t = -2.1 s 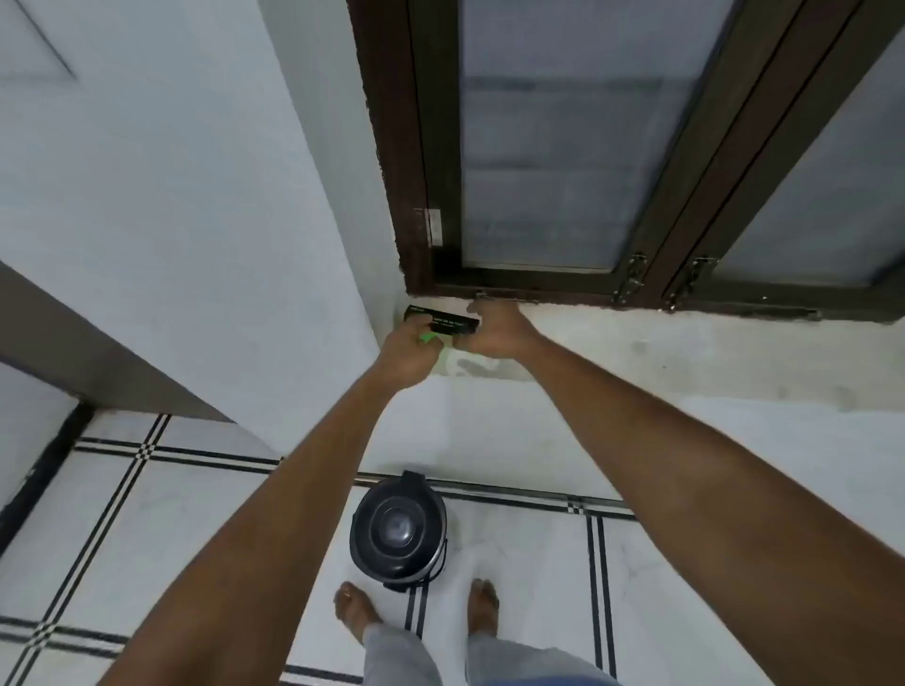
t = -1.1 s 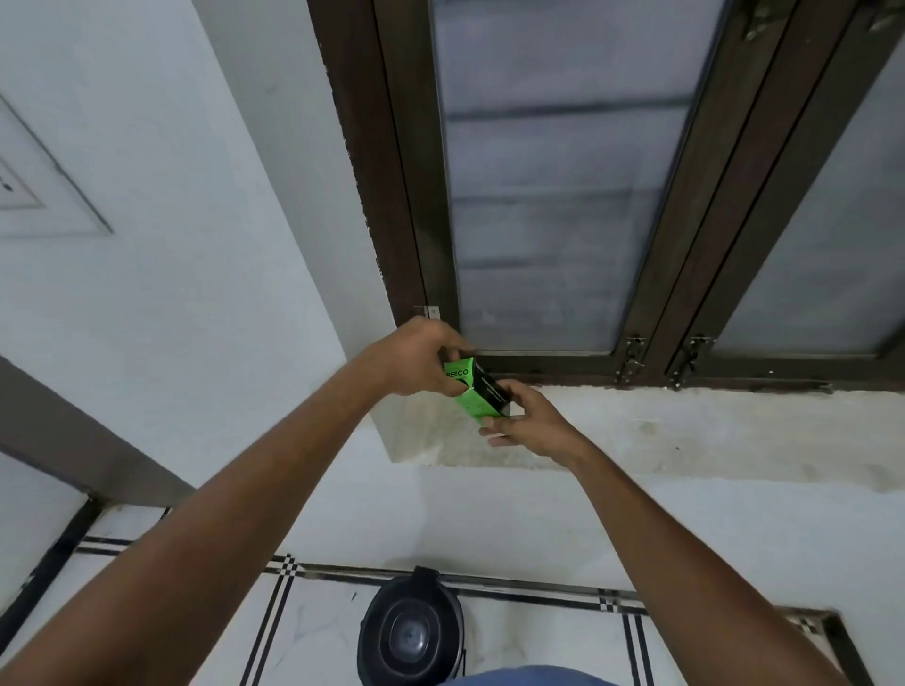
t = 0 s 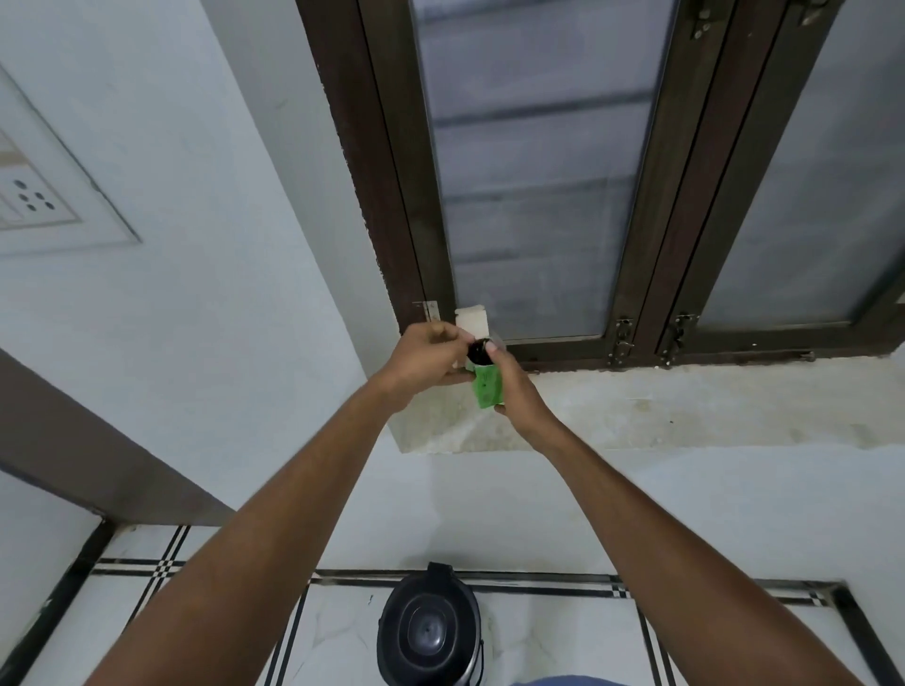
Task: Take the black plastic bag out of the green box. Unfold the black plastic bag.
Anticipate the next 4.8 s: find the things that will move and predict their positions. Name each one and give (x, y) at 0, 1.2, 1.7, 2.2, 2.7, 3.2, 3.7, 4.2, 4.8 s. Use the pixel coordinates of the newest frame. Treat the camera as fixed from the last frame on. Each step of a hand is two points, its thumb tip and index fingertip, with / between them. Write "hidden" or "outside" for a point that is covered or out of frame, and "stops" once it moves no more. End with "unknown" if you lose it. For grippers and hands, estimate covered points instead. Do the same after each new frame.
green and black cardboard box: (485, 376) (486, 335) (498, 344) (510, 351) (450, 393) (465, 388) stops
black plastic bag: (481, 351) (492, 303) (489, 323) (479, 324) (443, 339) (496, 344) (504, 335) (495, 350) (526, 378)
left hand: (463, 353)/(471, 348) (475, 319)/(484, 306) (479, 326)/(493, 324) (454, 303)/(455, 299) (406, 322)/(398, 324) (494, 331)/(475, 340) (475, 333)/(481, 329) (430, 351)/(435, 346) (495, 344)/(519, 356)
right hand: (488, 341)/(471, 356) (472, 322)/(498, 287) (474, 354)/(484, 312) (492, 373)/(504, 338) (462, 397)/(478, 379) (495, 350)/(494, 343) (542, 324)/(520, 339) (552, 336)/(545, 338) (522, 356)/(526, 353)

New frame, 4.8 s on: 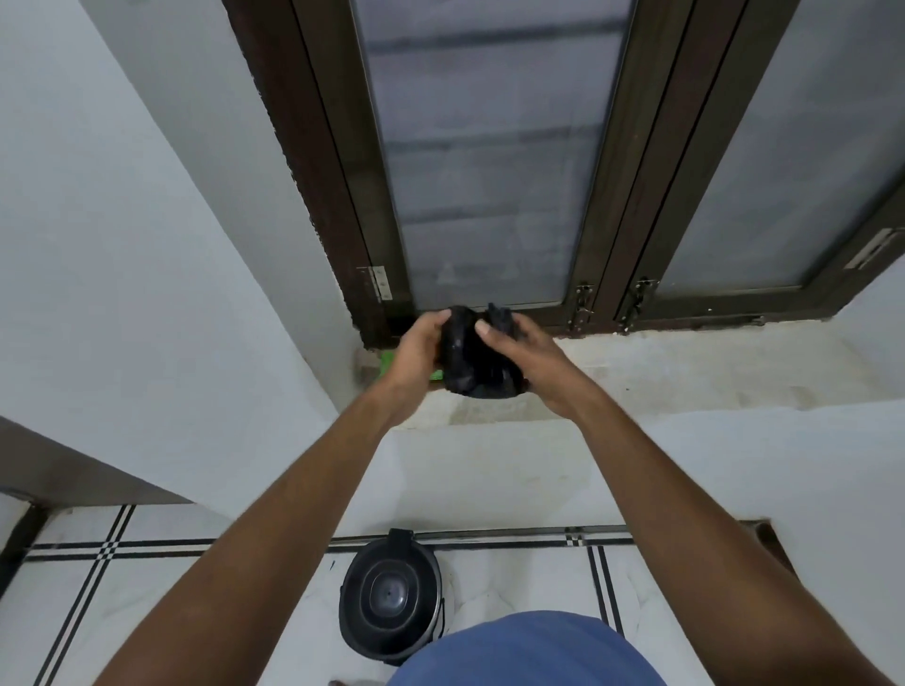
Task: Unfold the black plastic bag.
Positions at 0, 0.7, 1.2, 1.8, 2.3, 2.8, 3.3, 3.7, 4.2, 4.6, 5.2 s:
green and black cardboard box: (403, 366) (426, 363) (463, 322) (443, 328) (454, 338) (438, 359) (437, 363) (435, 329) (441, 341) (439, 351) (408, 379)
black plastic bag: (481, 354) (521, 360) (540, 358) stops
left hand: (448, 316)/(475, 328) (403, 389)/(409, 348) (448, 282)/(445, 301) (447, 312)/(437, 298) (448, 310)/(415, 292) (427, 324)/(452, 314) (460, 350)/(451, 325) (456, 336)/(429, 295) (462, 355)/(443, 308) (449, 317)/(431, 311) (418, 412)/(412, 433)
right hand: (477, 328)/(483, 323) (535, 345)/(565, 327) (448, 343)/(461, 317) (427, 340)/(438, 307) (443, 330)/(467, 320) (433, 332)/(456, 312) (460, 322)/(469, 306) (454, 312)/(441, 313) (455, 334)/(459, 319) (459, 334)/(470, 311) (432, 404)/(439, 354)

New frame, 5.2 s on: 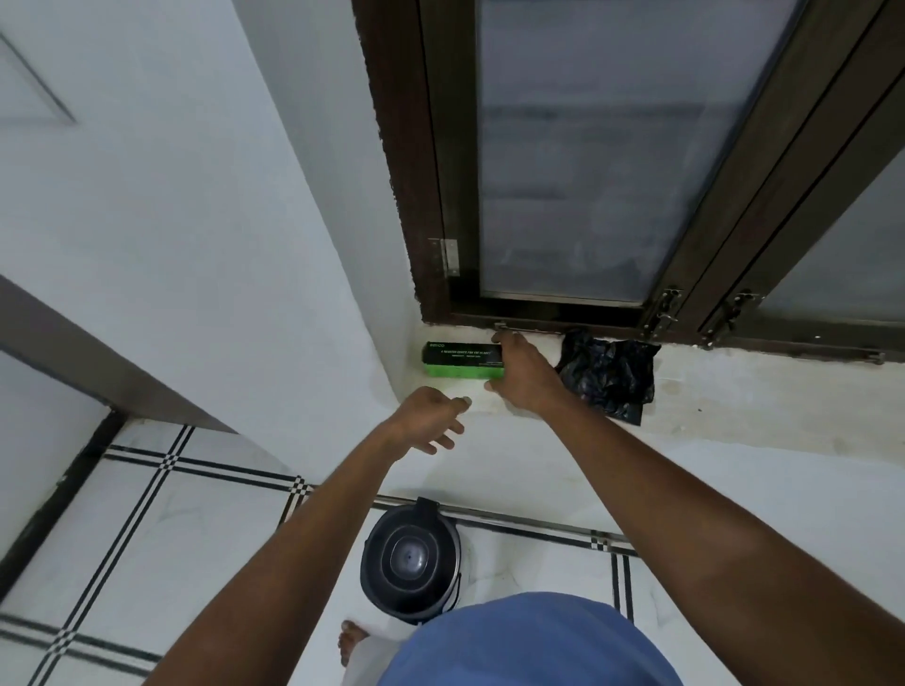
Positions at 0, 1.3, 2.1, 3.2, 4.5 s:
black plastic bag: (609, 375) (583, 414) (286, 528) outside outside
left hand: (470, 397)/(460, 417) (540, 421)/(548, 426) (312, 467)/(334, 476) (220, 676)/(231, 652) outside
right hand: (482, 390)/(497, 339) (569, 404)/(572, 422) (436, 385)/(448, 403) (231, 648)/(241, 645) outside

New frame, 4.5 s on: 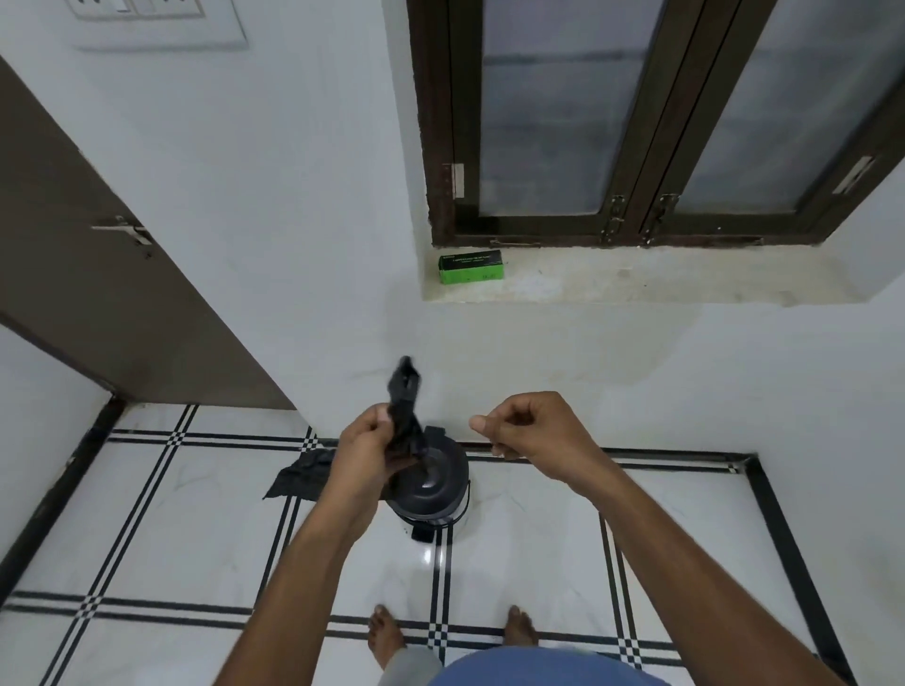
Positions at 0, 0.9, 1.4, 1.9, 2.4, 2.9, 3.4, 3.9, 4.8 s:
black plastic bag: (389, 438) (360, 494) (336, 433) (344, 431) (380, 402) (392, 428) (422, 431) (396, 426) (364, 482)
left hand: (394, 415)/(414, 422) (375, 380)/(382, 418) (247, 357)/(253, 347) (343, 387)/(350, 384) (320, 368)/(352, 383) (306, 352)/(331, 358) (315, 431)/(311, 422) (374, 404)/(395, 415) (295, 439)/(320, 445)
right hand: (475, 417)/(488, 431) (416, 414)/(437, 378) (407, 399)/(387, 414) (384, 381)/(391, 395) (499, 364)/(480, 370) (491, 358)/(502, 400) (483, 364)/(448, 374) (446, 356)/(420, 372) (403, 424)/(405, 441)

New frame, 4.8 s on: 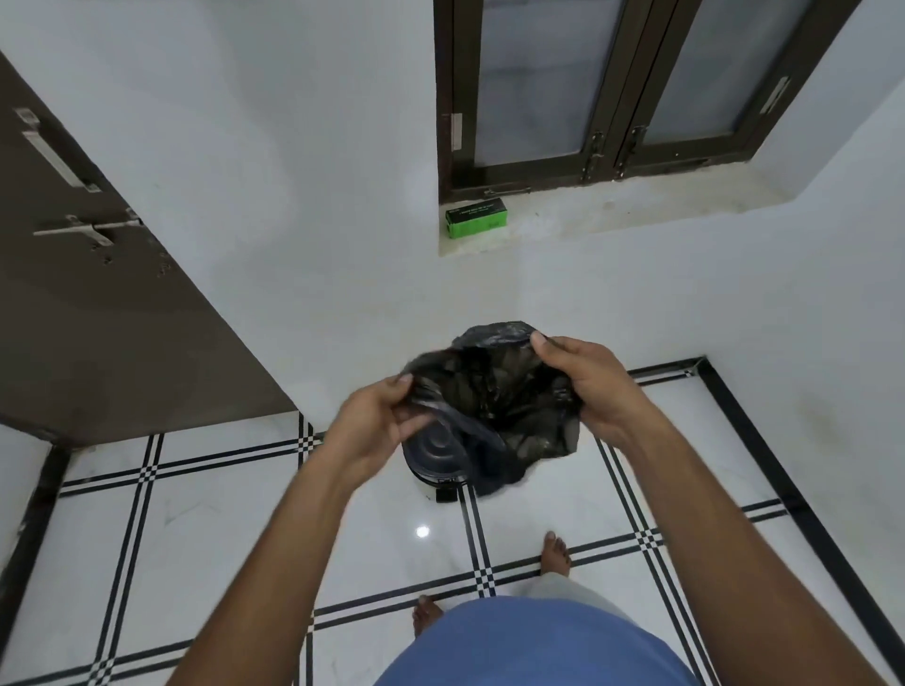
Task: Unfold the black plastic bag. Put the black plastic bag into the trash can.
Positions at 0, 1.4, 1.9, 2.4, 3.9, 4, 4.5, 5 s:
black plastic bag: (493, 403) (519, 368) (496, 422) (475, 425) (443, 409) (441, 408) (445, 424) (445, 440)
left hand: (411, 384)/(433, 385) (478, 347)/(475, 356) (464, 397)/(466, 404) (462, 423)/(469, 421) (408, 402)/(415, 404) (408, 401)/(414, 404) (406, 422)/(404, 438) (409, 474)/(414, 469)
right hand: (529, 338)/(520, 359) (564, 315)/(567, 344) (522, 385)/(520, 398) (486, 410)/(479, 420) (478, 388)/(473, 390) (478, 387)/(479, 392) (483, 415)/(486, 427) (488, 433)/(481, 440)

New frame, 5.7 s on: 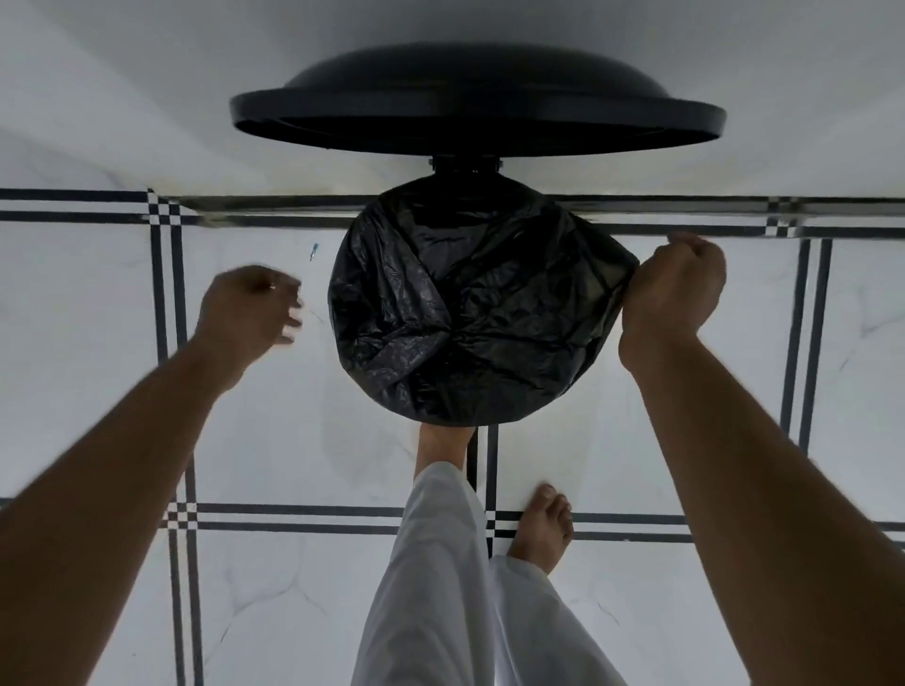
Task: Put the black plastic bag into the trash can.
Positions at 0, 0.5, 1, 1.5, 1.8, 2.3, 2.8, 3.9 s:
black plastic bag: (471, 300) (464, 301) (454, 298) (453, 309) (449, 296) (443, 300) (448, 295) (465, 298)
left hand: (298, 283)/(304, 296) (361, 190)/(374, 226) (366, 235)/(364, 242) (481, 295)/(466, 279) (475, 331)/(452, 279) (467, 301)/(470, 284) (500, 320)/(458, 285) (363, 389)/(377, 380)
right hand: (666, 269)/(663, 233) (594, 190)/(557, 224) (579, 216)/(559, 231) (586, 222)/(559, 238) (582, 227)/(557, 243) (578, 224)/(562, 237) (576, 230)/(562, 250) (593, 342)/(573, 348)

